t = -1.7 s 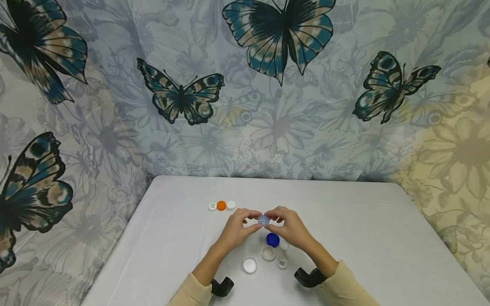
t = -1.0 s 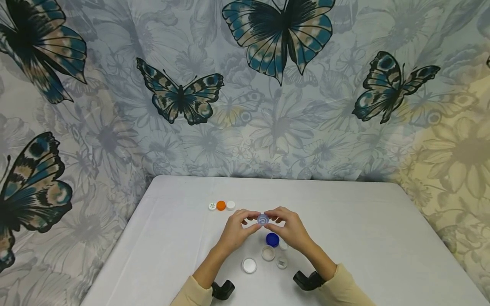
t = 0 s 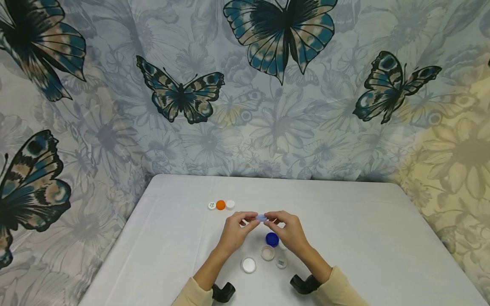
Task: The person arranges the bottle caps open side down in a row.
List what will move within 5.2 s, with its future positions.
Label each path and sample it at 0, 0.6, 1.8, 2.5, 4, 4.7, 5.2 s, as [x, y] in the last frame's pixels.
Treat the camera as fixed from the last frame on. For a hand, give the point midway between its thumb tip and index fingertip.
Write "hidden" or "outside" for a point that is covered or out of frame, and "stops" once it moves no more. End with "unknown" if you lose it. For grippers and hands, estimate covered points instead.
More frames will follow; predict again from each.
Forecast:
light purple bottle cap with logo: [261, 218] [260, 222] [261, 222] [252, 211] [239, 206] stops
left hand: [265, 219] [264, 220] [265, 223] [257, 213] [243, 205] [269, 227] [276, 238]
right hand: [271, 221] [269, 222] [267, 224] [258, 213] [251, 202] [275, 224] [282, 241]

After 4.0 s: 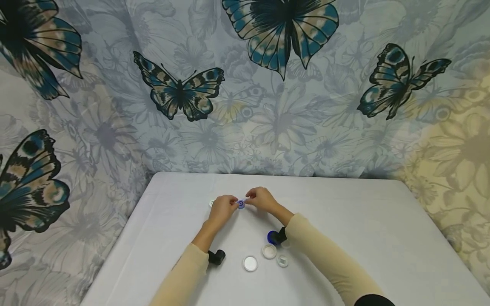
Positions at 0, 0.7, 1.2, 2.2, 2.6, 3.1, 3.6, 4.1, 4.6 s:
dark blue bottle cap: [271, 237] [271, 237] [274, 238] [273, 236] [272, 233] [272, 227] [268, 221] stops
left hand: [244, 204] [271, 225] [277, 236] [276, 237] [275, 234] [275, 227] [272, 222] stops
right hand: [252, 201] [276, 222] [284, 240] [282, 240] [281, 237] [280, 230] [277, 223] stops

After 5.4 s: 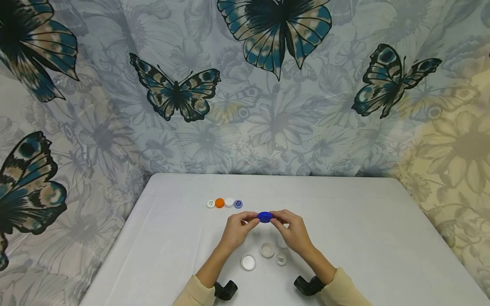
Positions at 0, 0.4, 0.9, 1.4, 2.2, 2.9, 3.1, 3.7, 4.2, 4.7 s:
dark blue bottle cap: [265, 217] [265, 220] [264, 222] [264, 222] [262, 220] [256, 212] [254, 208] [250, 203] stops
left hand: [266, 219] [266, 219] [268, 223] [268, 224] [266, 222] [260, 215] [258, 211] [253, 206] [252, 207] [255, 224]
right hand: [277, 218] [274, 222] [274, 224] [273, 225] [270, 223] [264, 215] [262, 211] [257, 205] [259, 203] [265, 215]

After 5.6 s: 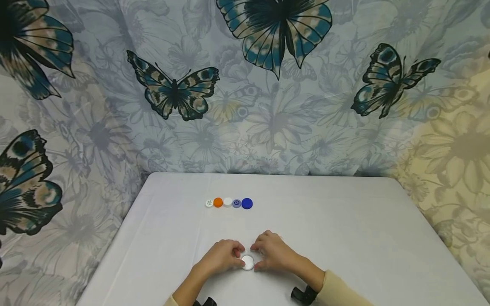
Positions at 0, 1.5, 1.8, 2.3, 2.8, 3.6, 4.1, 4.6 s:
wide white bottle cap: [247, 263] [256, 236] [259, 229] [260, 224] stops
left hand: [251, 261] [261, 238] [264, 231] [266, 225] [267, 225] [267, 222] stops
right hand: [260, 261] [263, 239] [267, 231] [270, 226] stops

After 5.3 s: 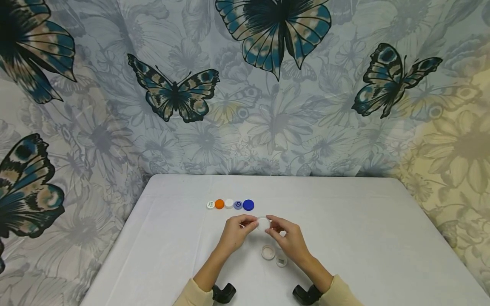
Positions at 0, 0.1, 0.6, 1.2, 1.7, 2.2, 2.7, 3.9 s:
wide white bottle cap: [263, 223] [263, 224] [263, 225] [263, 224] [264, 216] [261, 204] stops
left hand: [265, 222] [265, 222] [264, 223] [266, 225] [266, 218] [265, 207] [264, 205] [266, 235]
right hand: [273, 225] [273, 226] [271, 228] [272, 226] [271, 219] [269, 207] [268, 205] [276, 230]

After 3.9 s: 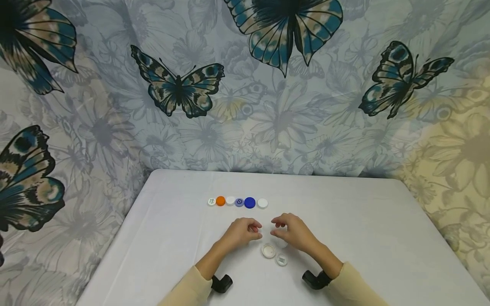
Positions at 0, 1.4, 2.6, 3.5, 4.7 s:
wide off-white bottle cap: [269, 250] [270, 250] [270, 248] [270, 243] [267, 225]
left hand: [268, 234] [273, 253] [273, 251] [272, 246] [272, 225]
right hand: [278, 229] [277, 255] [276, 252] [276, 246] [277, 227]

